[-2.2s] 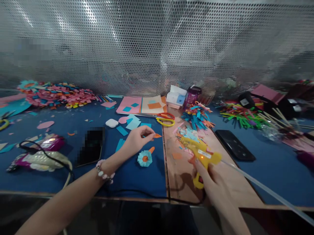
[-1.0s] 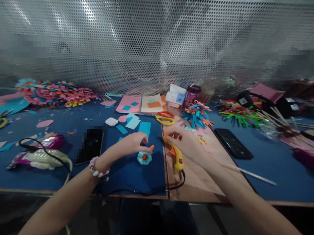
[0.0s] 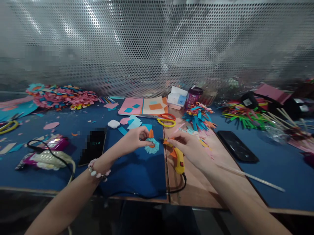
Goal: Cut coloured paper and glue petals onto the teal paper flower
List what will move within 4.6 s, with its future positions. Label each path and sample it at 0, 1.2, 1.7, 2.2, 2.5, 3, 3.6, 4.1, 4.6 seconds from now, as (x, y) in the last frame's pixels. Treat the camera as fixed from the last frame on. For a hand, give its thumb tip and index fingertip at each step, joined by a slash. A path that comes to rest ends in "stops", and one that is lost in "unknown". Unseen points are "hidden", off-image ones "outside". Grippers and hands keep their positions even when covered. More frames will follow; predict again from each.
teal paper flower: (152, 146) (156, 150) (156, 149) (157, 149) (158, 148) (161, 150) (162, 158) (163, 160) (163, 161)
orange paper petal: (166, 142) (164, 144) (164, 144) (166, 142) (169, 142) (170, 148) (175, 164) (176, 167) (176, 169)
left hand: (154, 145)/(150, 139) (159, 149)/(154, 143) (159, 148)/(154, 142) (159, 148)/(155, 141) (160, 147)/(155, 140) (157, 150)/(160, 147) (156, 158)/(160, 157) (155, 160)/(161, 159) (154, 162)/(160, 161)
right hand: (169, 140)/(169, 141) (166, 142)/(167, 141) (166, 141)/(168, 142) (166, 142)/(166, 140) (162, 152)/(165, 138) (169, 152)/(168, 147) (170, 160)/(168, 156) (171, 162)/(170, 159) (171, 163)/(170, 161)

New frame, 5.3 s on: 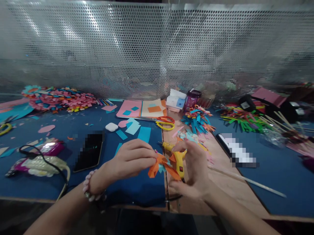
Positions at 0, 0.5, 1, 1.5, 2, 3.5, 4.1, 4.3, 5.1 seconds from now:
teal paper flower: (161, 166) (145, 158) (142, 160) (142, 160) (142, 160) (149, 155) (150, 157) (150, 159) (147, 167)
orange paper petal: (173, 173) (156, 155) (152, 158) (153, 159) (152, 158) (161, 148) (162, 152) (162, 155) hidden
left hand: (151, 166)/(157, 165) (149, 155)/(144, 154) (147, 158)/(141, 155) (146, 159)/(143, 155) (146, 160)/(144, 155) (151, 153)/(150, 148) (152, 155)/(151, 153) (151, 156)/(151, 154) (133, 135)/(129, 135)
right hand: (174, 175)/(185, 143) (193, 141)/(192, 122) (193, 128)/(195, 118) (194, 128)/(195, 121) (195, 132)/(197, 119) (153, 156)/(156, 146) (155, 157)/(156, 157) (155, 158)/(158, 161) (150, 165)/(154, 167)

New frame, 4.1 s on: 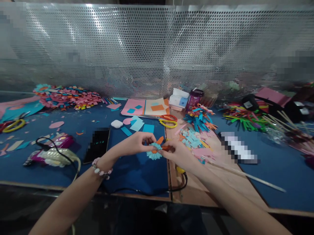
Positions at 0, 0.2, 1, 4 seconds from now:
teal paper flower: (155, 151) (154, 153) (151, 161) (150, 164)
orange paper petal: (165, 148) (165, 150) hidden (158, 157)
left hand: (157, 149)/(156, 147) (156, 150)/(156, 148) (138, 130)/(135, 131) (135, 144)/(134, 139)
right hand: (159, 151)/(160, 152) (159, 152)/(162, 155) (155, 158)/(158, 161) unknown

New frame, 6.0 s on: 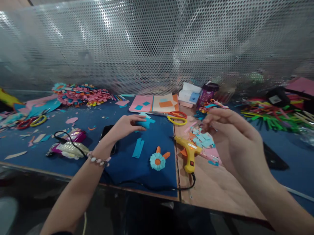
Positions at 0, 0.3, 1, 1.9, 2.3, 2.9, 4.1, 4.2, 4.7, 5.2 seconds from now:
blue paper rectangle: (146, 122) (130, 142) (128, 146) (116, 140) (127, 133) (162, 115) stops
pale teal paper piece: (144, 117) (144, 117) (144, 117) (144, 117) (144, 117) (144, 117) (148, 119) (148, 120) (144, 114) (135, 111)
red and yellow scissors: (175, 117) (175, 117) (175, 117) (175, 117) (175, 117) (175, 117) (175, 117) (175, 117) (175, 117) (179, 111)
left hand: (145, 129)/(147, 122) (128, 136)/(133, 136) (125, 147)/(130, 142) (113, 141)/(115, 136) (124, 134)/(126, 127) (153, 117)/(153, 109) unknown
right hand: (218, 120)/(213, 111) (217, 164)/(214, 157) (221, 172)/(219, 170) (201, 172)/(196, 168) (199, 173)/(195, 170) (201, 175)/(194, 172) (198, 176)/(194, 171) (199, 176)/(195, 172) (184, 120)/(183, 120) (180, 110)/(181, 108)

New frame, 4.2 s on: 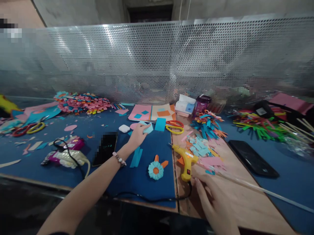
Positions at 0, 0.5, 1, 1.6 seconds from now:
pale teal paper piece: (148, 129) (148, 124) (142, 121) (158, 127)
red and yellow scissors: (173, 127) (173, 127) (175, 120) (179, 114)
left hand: (147, 132)/(150, 124) (147, 128)/(151, 127) (144, 124)/(146, 122) (160, 130)/(161, 130)
right hand: (196, 184)/(192, 181) (180, 128)/(180, 129) (176, 119)/(177, 117) (180, 118)/(183, 112)

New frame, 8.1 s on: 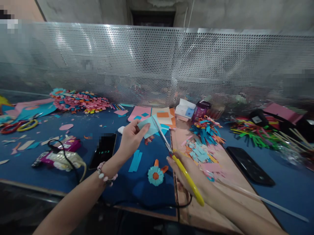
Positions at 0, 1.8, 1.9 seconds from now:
pale teal paper piece: (149, 127) (142, 130) (142, 130)
red and yellow scissors: (177, 160) (192, 139) (192, 142)
left hand: (150, 125)/(146, 130) (141, 130)/(142, 128) (140, 129)/(139, 126)
right hand: (167, 157)/(176, 167) (190, 137)/(194, 143) (192, 139)/(198, 144)

